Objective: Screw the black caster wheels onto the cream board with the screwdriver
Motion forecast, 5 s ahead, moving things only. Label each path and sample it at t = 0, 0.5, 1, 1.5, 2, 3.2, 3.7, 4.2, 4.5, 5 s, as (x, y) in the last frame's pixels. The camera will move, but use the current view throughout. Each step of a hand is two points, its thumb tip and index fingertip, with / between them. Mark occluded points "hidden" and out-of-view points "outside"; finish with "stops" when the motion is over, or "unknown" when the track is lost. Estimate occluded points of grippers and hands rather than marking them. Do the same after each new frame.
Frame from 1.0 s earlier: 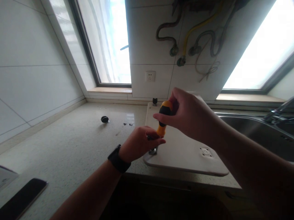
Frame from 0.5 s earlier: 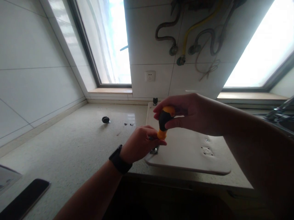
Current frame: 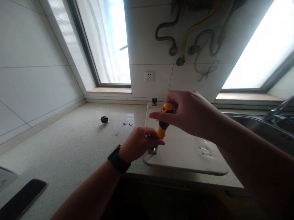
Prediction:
left hand: (166, 144)/(162, 140) (165, 143)/(165, 143) (165, 142)/(163, 140) (165, 143)/(163, 141) (165, 143)/(162, 141) (163, 142)/(164, 142) (163, 141)/(162, 140) (162, 140)/(163, 139) (161, 141)/(162, 139) (157, 140)/(160, 136)
right hand: (150, 116)/(165, 111) (158, 126)/(158, 113) (163, 119)/(150, 105) (154, 124)/(162, 113) (163, 124)/(151, 109) (163, 123)/(154, 112) (154, 121)/(155, 110) (162, 123)/(151, 107) (153, 124)/(151, 111) (152, 121)/(152, 107)

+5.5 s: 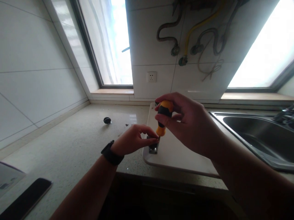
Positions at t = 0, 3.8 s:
orange and black screwdriver: (162, 123) (212, 160)
left hand: (159, 143)/(159, 139) (147, 148)/(151, 137)
right hand: (154, 116)/(156, 103) (244, 164)/(250, 165)

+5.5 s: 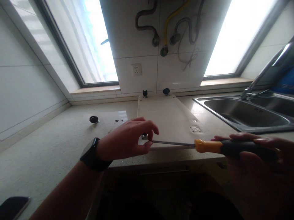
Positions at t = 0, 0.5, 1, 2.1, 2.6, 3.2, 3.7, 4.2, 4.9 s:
orange and black screwdriver: hidden (209, 147) hidden (161, 117) (151, 113) (144, 114) (142, 112) stops
left hand: (149, 143)/(156, 137) (152, 147)/(162, 139) (146, 135)/(153, 127) (151, 132)/(154, 129) (147, 131)/(150, 129) (145, 132)/(147, 130) (148, 132)/(146, 130) (146, 131)/(148, 127) (146, 127)/(149, 124)

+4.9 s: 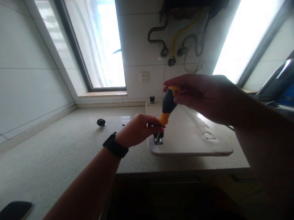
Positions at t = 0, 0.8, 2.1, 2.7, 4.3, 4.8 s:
orange and black screwdriver: (166, 112) (164, 114) (160, 111) (162, 112) (160, 113) (163, 114)
right hand: (174, 99)/(164, 87) (172, 98)/(159, 90) (145, 93)/(159, 89) (147, 96)/(167, 94) (151, 96)/(153, 91) (150, 101)/(166, 100)

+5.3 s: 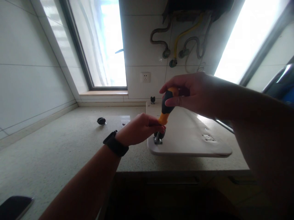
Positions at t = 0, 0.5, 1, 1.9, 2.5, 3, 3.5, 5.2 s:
orange and black screwdriver: (165, 113) (164, 114) (165, 116) (163, 118) (163, 113) (167, 114) (197, 115) (202, 105)
cream board: (182, 128) (182, 128) (182, 128) (182, 128) (182, 128) (179, 130) (192, 129) (187, 130)
black caster wheel: (159, 134) (159, 135) (160, 137) (157, 138) (157, 134) (187, 146) stops
left hand: (166, 129)/(167, 132) (167, 129)/(168, 133) (167, 133)/(168, 135) (165, 135)/(161, 136) (165, 128)/(162, 131) (148, 120)/(142, 134) (160, 131)/(154, 144) (141, 133)/(138, 140)
right hand: (163, 103)/(159, 94) (155, 102)/(167, 99) (154, 105)/(168, 101) (153, 106)/(167, 103) (153, 98)/(164, 96) (161, 100)/(169, 98) (192, 96)/(198, 93) (208, 88)/(220, 88)

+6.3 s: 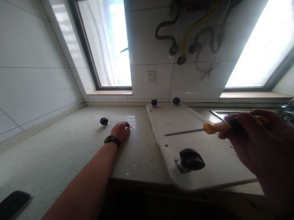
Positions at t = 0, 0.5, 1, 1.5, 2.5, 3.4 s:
orange and black screwdriver: (215, 128) (224, 128) (233, 132) (235, 136) (238, 138) (236, 146)
small dark screw: (129, 126) (152, 121) (169, 139) (173, 143) (172, 145) (168, 146)
left hand: (128, 128)/(130, 127) (151, 123)/(151, 118) (167, 141)/(171, 127) (171, 146)/(178, 131) (171, 148)/(179, 133) (167, 148)/(177, 134)
right hand: (234, 113)/(247, 114) (250, 111)/(259, 116) (265, 114)/(274, 120) (261, 117)/(279, 120) (265, 122)/(293, 120) (282, 142)/(286, 130)

